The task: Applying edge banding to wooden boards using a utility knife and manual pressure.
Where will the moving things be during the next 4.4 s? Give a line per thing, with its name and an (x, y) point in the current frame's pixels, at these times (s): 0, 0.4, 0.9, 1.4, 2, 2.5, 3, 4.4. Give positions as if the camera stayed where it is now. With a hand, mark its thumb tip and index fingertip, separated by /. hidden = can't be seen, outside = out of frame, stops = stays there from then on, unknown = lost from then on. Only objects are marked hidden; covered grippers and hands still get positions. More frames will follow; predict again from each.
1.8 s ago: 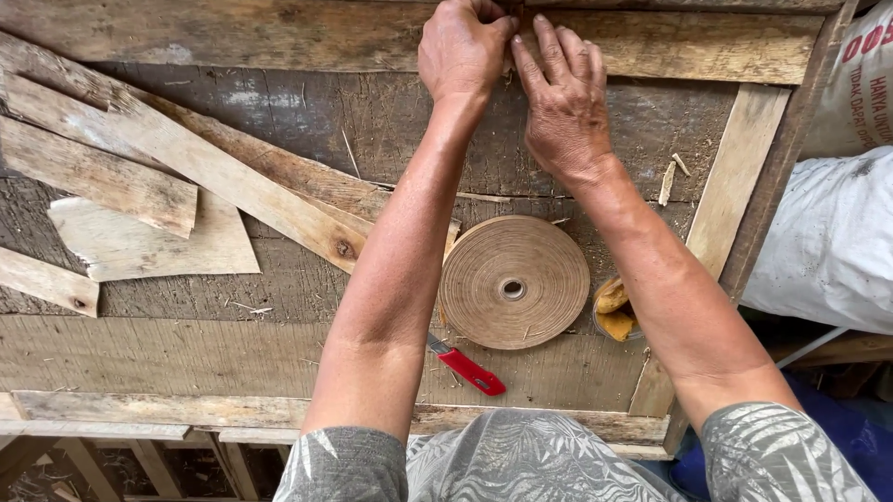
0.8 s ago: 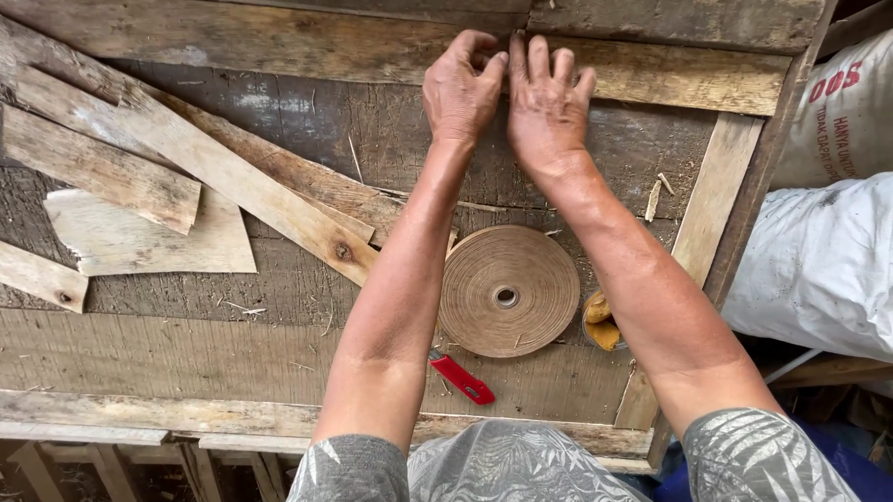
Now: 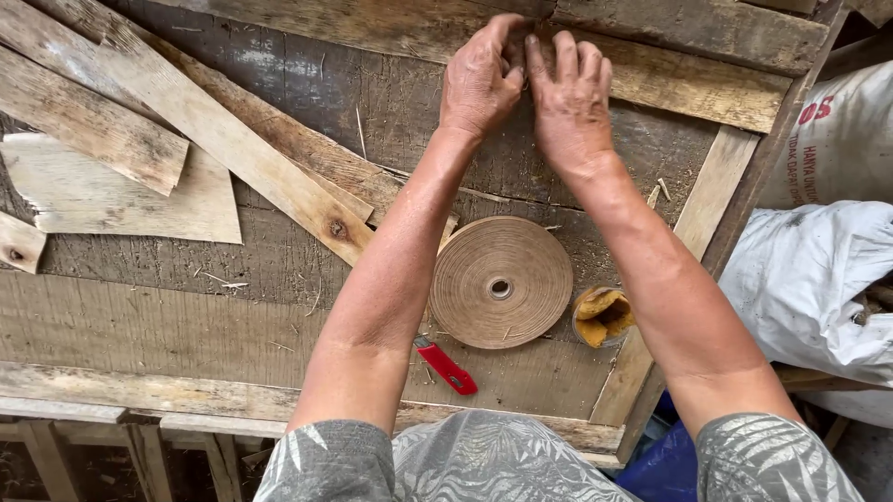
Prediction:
left hand: (508, 67)/(528, 21) (522, 45)/(534, 18) (528, 52)/(540, 24) (538, 51)/(542, 30) (523, 74)/(542, 24) (519, 75)/(534, 33) (433, 331)/(414, 302) (387, 398)/(338, 380)
right hand: (557, 85)/(533, 38) (535, 106)/(539, 42) (560, 128)/(530, 53) (575, 111)/(561, 41) (666, 105)/(683, 78) (704, 124)/(718, 86) unknown

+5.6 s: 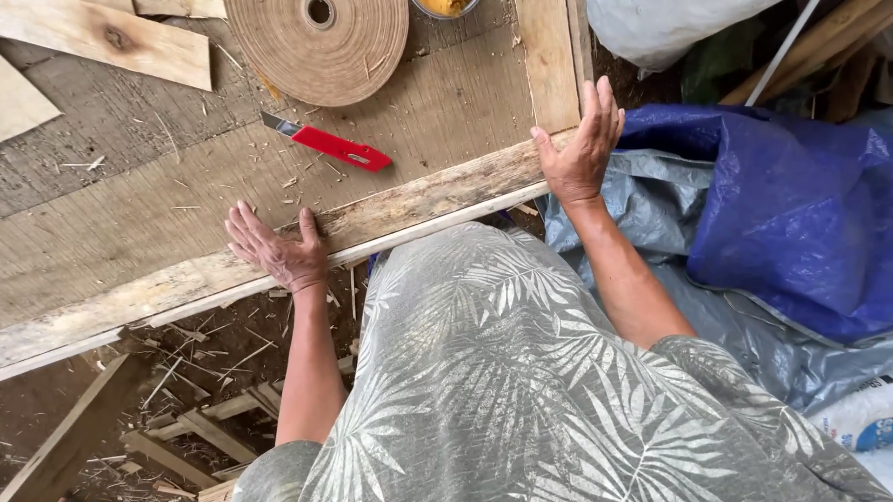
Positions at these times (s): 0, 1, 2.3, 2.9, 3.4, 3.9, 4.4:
red utility knife: (329, 144) (329, 144) (329, 144) (329, 144) (360, 150) (383, 75) (389, 67)
left hand: (303, 208)/(238, 206) (446, 196)/(441, 168) (441, 201)/(437, 173) (269, 159)/(257, 142) (258, 95)/(240, 82) (236, 65)/(225, 54) (262, 74)/(243, 52)
right hand: (533, 128)/(588, 86) (562, 145)/(601, 87) (556, 119)/(614, 72) (360, 182)/(348, 140) (387, 160)/(372, 143) (380, 101)/(382, 80) (388, 87)/(387, 56)

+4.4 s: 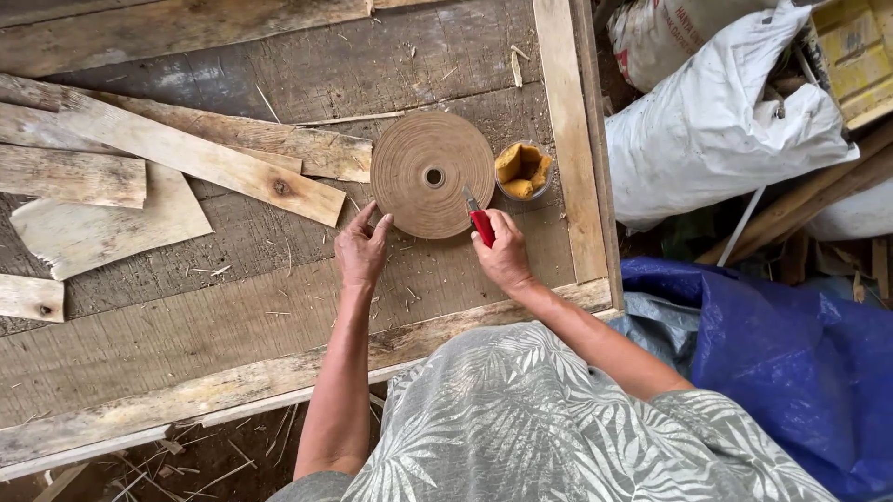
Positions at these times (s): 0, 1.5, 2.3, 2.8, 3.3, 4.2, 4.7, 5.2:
red utility knife: (480, 223) (627, 148) (496, 224) (464, 223) (429, 227) (384, 205) stops
short strip of perforated brown tape: hidden hidden hidden hidden (363, 201) (349, 193) stops
left hand: (387, 218)/(375, 202) (375, 239)/(360, 222) (405, 228)/(390, 222) (387, 229)/(381, 221) (350, 228)/(349, 228) (335, 216)/(333, 220) (330, 169)/(329, 168) (351, 184)/(342, 184)
right hand: (476, 236)/(482, 216) (611, 157)/(625, 159) (484, 241)/(488, 215) (459, 249)/(463, 221) (428, 249)/(419, 214) (394, 220)/(384, 190) stops

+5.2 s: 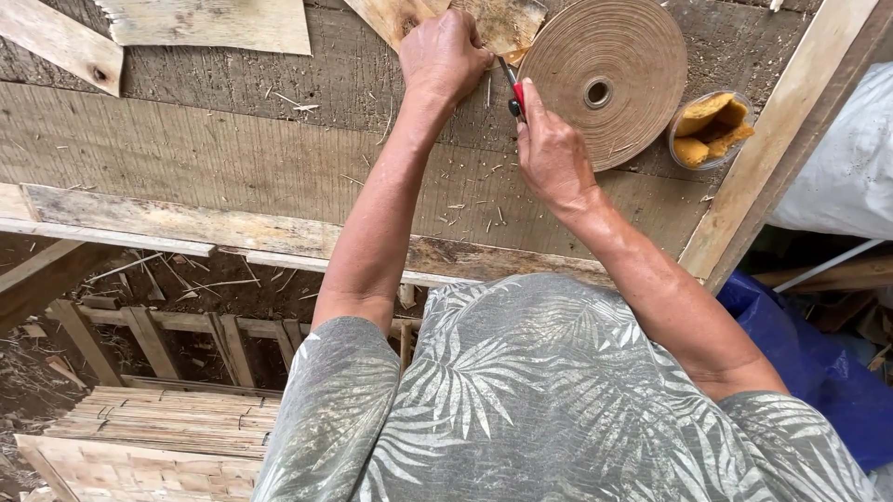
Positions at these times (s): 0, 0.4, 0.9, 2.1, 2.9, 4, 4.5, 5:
red utility knife: (518, 95) (510, 90) (518, 126) (483, 153) stops
short strip of perforated brown tape: (489, 60) (484, 62) (478, 65) (683, 137) (722, 111) hidden hidden (808, 206)
left hand: (487, 55)/(475, 51) (478, 56)/(473, 52) (479, 52)/(470, 56) (641, 164)/(673, 112) (701, 130)/(731, 85) (711, 126)/(712, 78) (697, 117)/(719, 78) (720, 148)/(749, 98)
right hand: (522, 123)/(532, 80) (524, 123)/(525, 81) (516, 158)/(531, 112) (711, 143)/(708, 142) (705, 119)/(704, 112) (710, 121)/(710, 126) (727, 117)/(721, 126) (828, 244)/(834, 248)

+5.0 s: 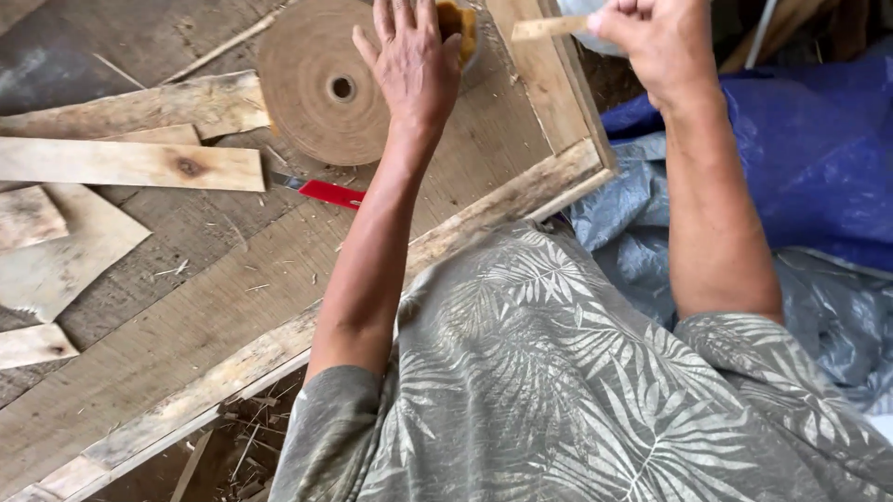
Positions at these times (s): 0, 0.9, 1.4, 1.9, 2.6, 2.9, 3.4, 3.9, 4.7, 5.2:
short strip of perforated brown tape: (550, 27) (565, 126) (567, 135) (580, 129) (587, 133) (592, 134) (607, 116) (616, 135) (630, 134) (634, 135)
long pale wood veneer strip: (543, 67) (543, 67) (543, 67) (543, 67) (543, 67) outside outside (525, 1) (518, 5) (537, 29)
left hand: (458, 44)/outside (569, 150)/(560, 155) (566, 151)/(557, 156) (540, 93)/(513, 64) (535, 86)/(510, 50) (538, 73)/(511, 45) (518, 68)/(503, 47) (525, 43)/(519, 32) (538, 67)/(491, 42) (550, 64)/(495, 35)
right hand: (597, 38)/(603, 38) (590, 113)/(596, 115) (586, 115)/(597, 116) (595, 114)/(596, 114) (602, 120)/(606, 121) (610, 120)/(615, 122) (631, 98)/(638, 98) (643, 111)/(649, 109) (657, 109)/(660, 107) (664, 111)/(666, 113)

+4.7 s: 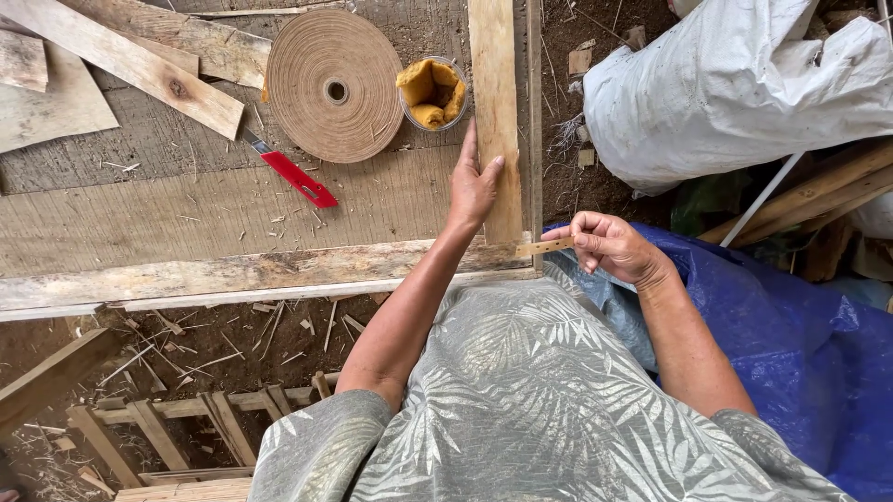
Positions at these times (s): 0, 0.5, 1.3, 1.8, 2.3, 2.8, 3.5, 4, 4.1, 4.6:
short strip of perforated brown tape: (544, 247) (547, 249) (563, 234) (563, 235) (563, 235) (559, 224) (547, 223) (545, 231) stops
long pale wood veneer strip: (494, 98) (511, 125) (517, 161) (513, 164) (505, 98) (504, 64) (505, 112) (492, 117) stops
left hand: (501, 155)/(472, 115) (518, 158)/(483, 112) (527, 189)/(491, 121) (525, 197)/(487, 145) (523, 181)/(489, 131) (512, 172)/(484, 126) (515, 178)/(504, 132) (504, 166)/(490, 118) (506, 165)/(490, 118) (506, 171)/(492, 129)
right hand: (573, 238)/(576, 237) (577, 242)/(580, 245) (596, 230)/(599, 231) (596, 230)/(598, 232) (595, 228)/(597, 228) (592, 219)/(596, 219) (576, 216)/(583, 218) (571, 223)/(579, 225) (568, 223)/(577, 225) (553, 229)/(561, 231)

